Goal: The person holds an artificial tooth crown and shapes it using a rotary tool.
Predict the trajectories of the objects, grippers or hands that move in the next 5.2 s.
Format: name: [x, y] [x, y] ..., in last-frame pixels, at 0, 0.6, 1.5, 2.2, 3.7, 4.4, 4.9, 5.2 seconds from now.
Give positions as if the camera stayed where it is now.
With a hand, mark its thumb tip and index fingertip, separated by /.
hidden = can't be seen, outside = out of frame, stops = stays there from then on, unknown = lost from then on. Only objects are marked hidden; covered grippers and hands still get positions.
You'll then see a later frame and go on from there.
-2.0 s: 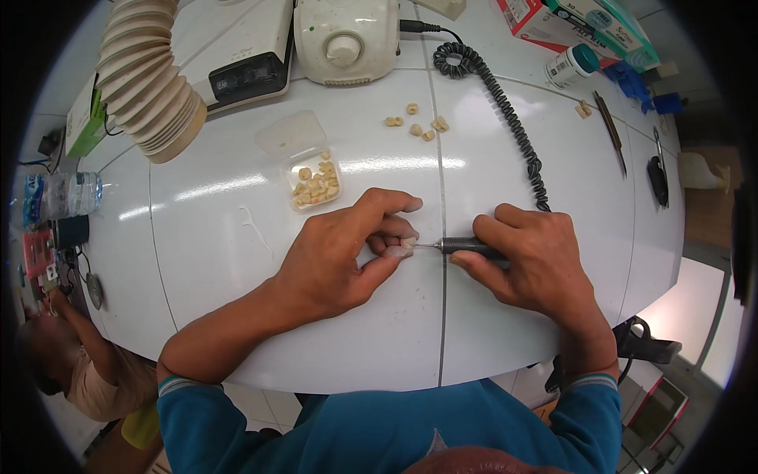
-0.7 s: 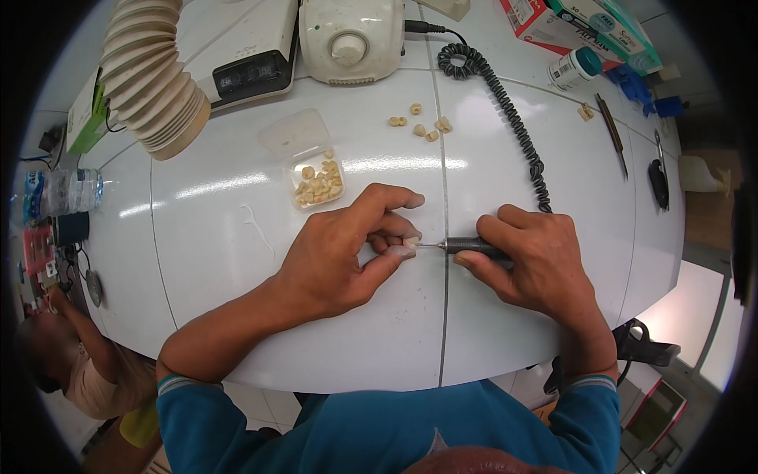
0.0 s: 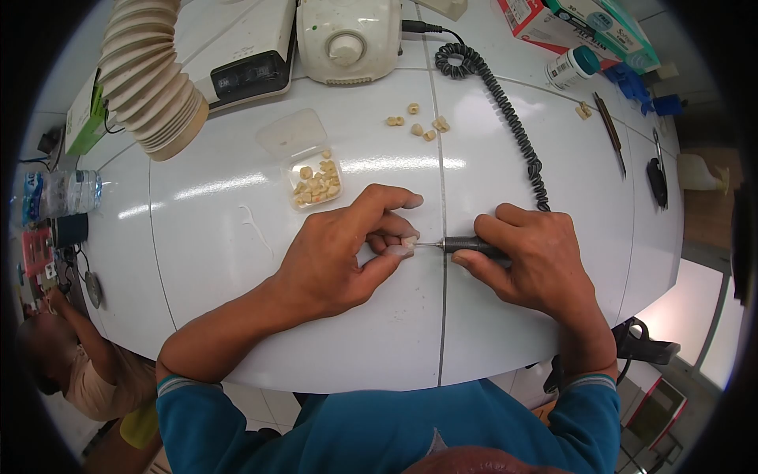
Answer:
small ivory tooth crown: [409, 242] [409, 241] [406, 236] [404, 242] [436, 271] [411, 226] stops
black rotary handpiece with coiled cord: [474, 245] [471, 246] [488, 237] [487, 224] [466, 307] [478, 234] stops
right hand: [457, 259]/[488, 243] [462, 260]/[488, 242] [469, 246]/[500, 242] [464, 235]/[498, 234] [455, 284]/[452, 282] [459, 241]/[492, 238] [455, 244]/[489, 238] [452, 246]/[488, 237]

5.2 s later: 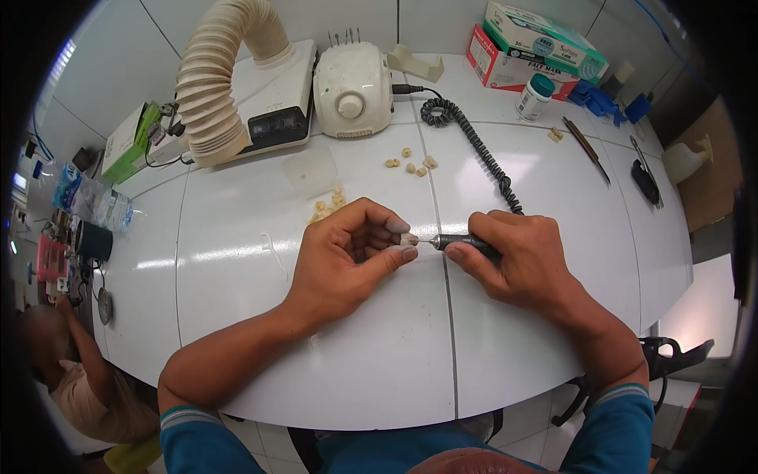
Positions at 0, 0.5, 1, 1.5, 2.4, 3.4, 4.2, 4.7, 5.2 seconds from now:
left hand: [408, 254]/[402, 232] [405, 256]/[401, 238] [408, 256]/[400, 241] [404, 251]/[402, 232] [406, 253]/[396, 240] [408, 256]/[401, 247] stops

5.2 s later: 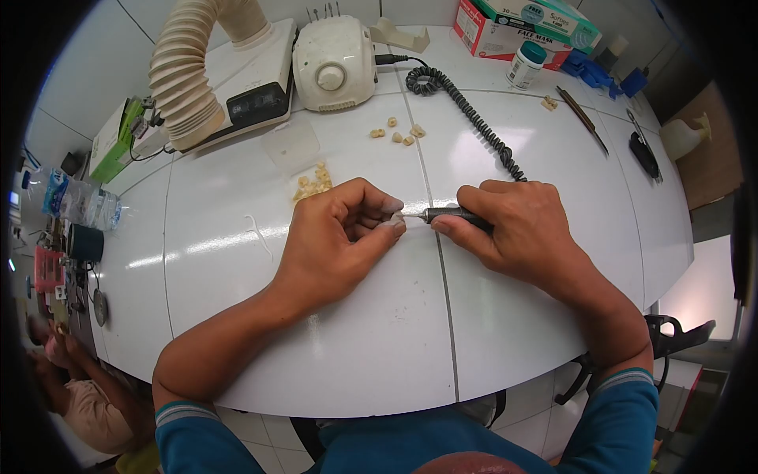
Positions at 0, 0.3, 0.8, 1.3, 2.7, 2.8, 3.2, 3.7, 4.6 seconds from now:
black rotary handpiece with coiled cord: [458, 217] [459, 218] [459, 219] [459, 219] [459, 220] [458, 220] [459, 220] [463, 218] [478, 190]
right hand: [438, 225]/[478, 221] [439, 226]/[478, 222] [439, 227]/[479, 224] [437, 228]/[476, 224] [438, 227]/[477, 224] [438, 227]/[477, 224] [440, 228]/[479, 226] [442, 221]/[484, 226] [458, 188]/[492, 210]

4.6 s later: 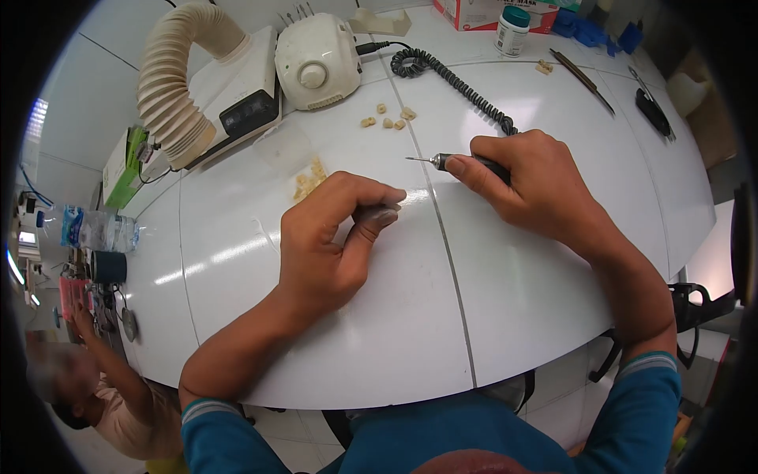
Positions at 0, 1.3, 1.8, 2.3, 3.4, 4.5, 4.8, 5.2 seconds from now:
black rotary handpiece with coiled cord: [474, 165] [463, 192] [461, 195] [461, 196] [458, 205] stops
left hand: [380, 215]/[396, 198] [387, 213]/[385, 183] [389, 218]/[386, 190] [392, 216]/[385, 194] [399, 223]/[392, 209] stops
right hand: [450, 165]/[493, 184] [438, 199]/[483, 200] [440, 204]/[485, 202] [438, 207]/[485, 203] stops

